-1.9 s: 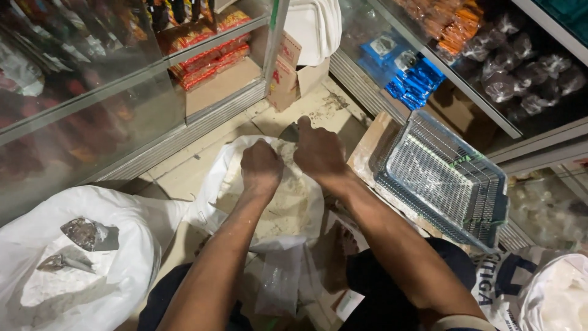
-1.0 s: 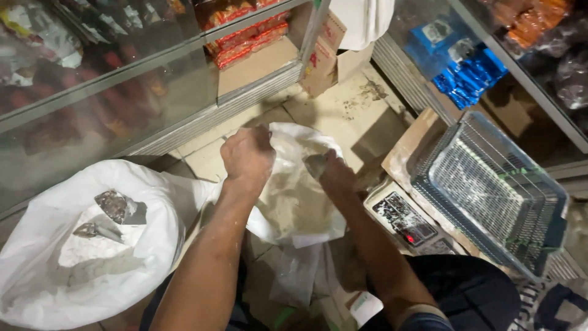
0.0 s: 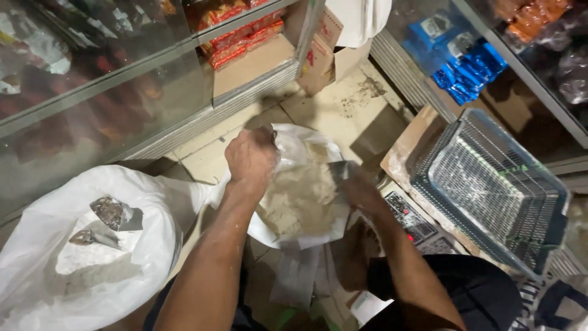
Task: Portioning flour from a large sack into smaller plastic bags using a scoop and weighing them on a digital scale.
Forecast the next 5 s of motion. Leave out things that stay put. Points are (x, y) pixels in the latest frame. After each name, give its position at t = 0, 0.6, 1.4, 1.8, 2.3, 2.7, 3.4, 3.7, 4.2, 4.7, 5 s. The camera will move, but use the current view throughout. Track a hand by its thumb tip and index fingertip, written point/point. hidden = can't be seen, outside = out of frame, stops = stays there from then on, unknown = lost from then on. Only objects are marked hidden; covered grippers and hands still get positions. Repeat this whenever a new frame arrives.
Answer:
metal flour scoop: (334, 175) (321, 131) (333, 145) (311, 167) (298, 182) (306, 187) (323, 144) (308, 133) (309, 137) (314, 183) (301, 194)
small clear plastic bag: (288, 150) (310, 155) (285, 153) (286, 154) (291, 156) (291, 155) (298, 160) (301, 161) (293, 166) (285, 161) (287, 158)
left hand: (267, 136)/(269, 148) (286, 146)/(288, 157) (259, 145)/(262, 153) (259, 144)/(265, 152) (264, 146)/(269, 149) (267, 142)/(270, 150) (283, 146)/(280, 153) (278, 152)/(279, 154) (272, 157)/(273, 155) (259, 148)/(264, 154) (263, 149)/(266, 153)
right hand: (350, 177)/(348, 168) (329, 152)/(328, 124) (345, 157)/(348, 143) (317, 180)/(316, 168) (293, 194)/(297, 179) (308, 192)/(316, 176) (334, 159)/(331, 129) (326, 149)/(320, 126) (329, 141)/(328, 114) (323, 186)/(326, 170) (310, 197)/(315, 180)

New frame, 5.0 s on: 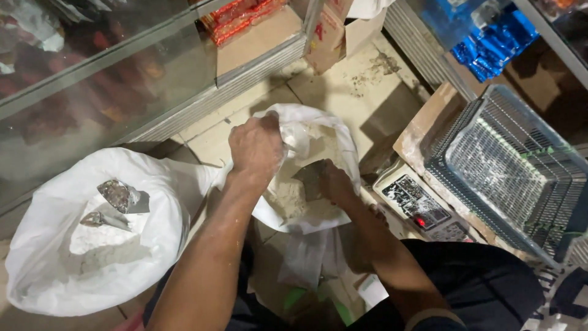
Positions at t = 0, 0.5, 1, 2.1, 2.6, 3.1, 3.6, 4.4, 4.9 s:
metal flour scoop: (309, 178) (307, 181) (347, 133) (334, 157) (315, 179) (313, 181) (324, 129) (330, 160) (329, 178)
small clear plastic bag: (294, 141) (296, 141) (308, 147) (302, 150) (299, 148) (296, 148) (299, 149) stops
left hand: (269, 132)/(272, 136) (272, 134)/(274, 132) (283, 129)/(287, 134) (283, 137)/(285, 134) (279, 139)/(281, 133) (278, 138)/(279, 133) (278, 137)/(280, 135) (278, 138)/(279, 133) (285, 136)/(286, 133)
right hand: (318, 182)/(323, 163) (319, 175)/(319, 172) (369, 140)/(380, 112) (353, 167)/(350, 145) (325, 180)/(328, 167) (330, 173)/(329, 164) (336, 138)/(342, 109) (335, 169)/(340, 153) (326, 150)/(329, 142)

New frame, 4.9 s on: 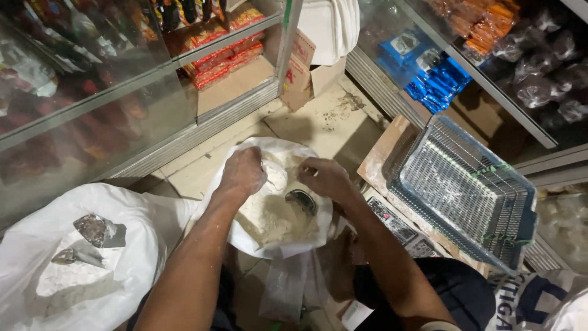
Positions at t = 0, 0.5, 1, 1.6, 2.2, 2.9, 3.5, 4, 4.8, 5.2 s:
small clear plastic bag: (274, 177) (278, 178) (288, 182) (292, 185) (286, 177) (280, 181) (285, 176) (281, 183) (284, 178) (284, 176)
left hand: (257, 165)/(258, 164) (260, 168)/(260, 167) (268, 177)/(262, 176) (278, 180)/(276, 181) (269, 165)/(267, 162) (271, 168)/(269, 166) (267, 167)/(268, 159) (269, 166)/(268, 161) (268, 169)/(261, 168) (273, 161)/(269, 163)
right hand: (296, 177)/(299, 170) (292, 163)/(298, 172) (306, 176)/(304, 178) (310, 170)/(306, 165) (307, 169)/(300, 165) (287, 183)/(279, 184) (313, 171)/(306, 173) (287, 167)/(285, 167) (301, 166)/(297, 169) (290, 172)/(292, 173)

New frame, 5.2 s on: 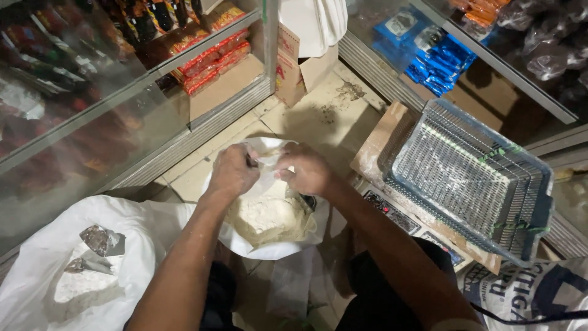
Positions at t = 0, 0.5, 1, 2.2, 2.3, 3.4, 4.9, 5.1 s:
small clear plastic bag: (267, 177) (269, 173) (268, 171) (276, 169) (276, 169) (271, 172) (475, 133) (457, 160)
left hand: (255, 162)/(253, 165) (250, 165)/(251, 164) (248, 156)/(248, 160) (255, 155)/(258, 159) (256, 156)/(257, 161) (255, 158)/(256, 162) (458, 99)/(454, 93) (453, 135)/(438, 143)
right hand: (273, 172)/(275, 173) (277, 156)/(281, 143) (276, 162)/(285, 144) (294, 157)/(290, 144) (295, 148)/(293, 147) (283, 159)/(278, 155) (538, 108)/(536, 103) (497, 142)/(489, 148)

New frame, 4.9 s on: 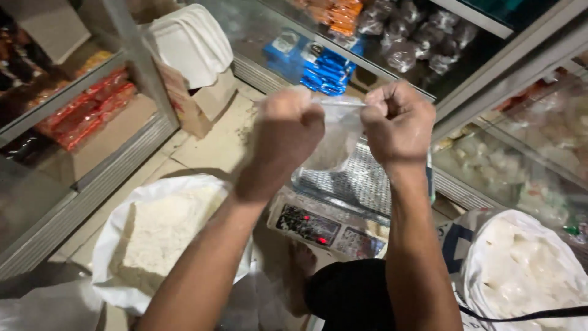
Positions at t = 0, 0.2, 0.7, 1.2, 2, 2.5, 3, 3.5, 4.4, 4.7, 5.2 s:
metal flour scoop: (220, 229) (220, 229) (220, 229) (220, 229) (220, 229) (220, 229) (220, 229) (220, 229) (220, 229) (220, 229) (207, 231)
small clear plastic bag: (333, 136) (340, 160) (329, 173) (338, 171) (335, 171) (333, 173) (335, 175) (333, 175) (336, 177) (325, 178) (325, 178)
left hand: (309, 109)/(304, 104) (327, 139)/(318, 149) (325, 156)/(318, 150) (325, 148)/(327, 148) (322, 165)/(323, 161) (341, 154)/(338, 163) (344, 131)/(340, 147) (330, 161)/(325, 151) (325, 162)/(313, 154) (252, 190)/(249, 166) (188, 234)/(179, 215)
right hand: (372, 105)/(368, 100) (366, 136)/(363, 143) (346, 166)/(347, 154) (359, 162)/(358, 152) (352, 155)/(344, 150) (341, 159)/(328, 166) (346, 156)/(327, 166) (352, 156)/(340, 164) (352, 170)/(342, 160) (340, 167)/(332, 164) (222, 238)/(223, 226)

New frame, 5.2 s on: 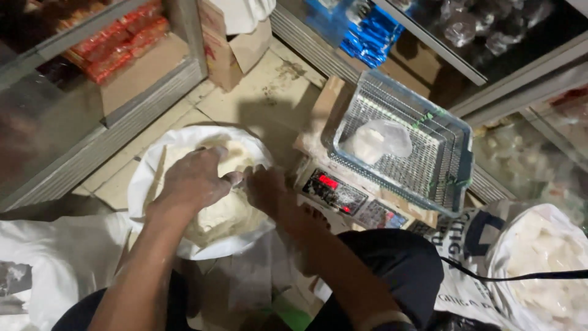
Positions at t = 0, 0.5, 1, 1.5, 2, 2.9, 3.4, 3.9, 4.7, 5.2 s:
metal flour scoop: (239, 182) (233, 179) (308, 92) (452, 113) (402, 137) (402, 130) (394, 128) (394, 123) (411, 137) (428, 130)
left hand: (235, 178)/(224, 159) (229, 178)/(228, 162) (226, 156)/(213, 135) (323, 174)/(317, 166) (369, 179)/(363, 168) (368, 184)/(364, 170) (374, 153)/(388, 135) (368, 149)/(365, 158) (317, 167)/(320, 153) (276, 186)/(269, 180)
right hand: (252, 191)/(254, 179) (235, 182)/(240, 183) (338, 98)/(341, 97) (474, 116)/(489, 101) (424, 142)/(425, 125) (417, 138)/(422, 122) (402, 147)/(415, 121) (403, 135)/(412, 118) (417, 142)/(420, 137) (441, 134)/(445, 134)

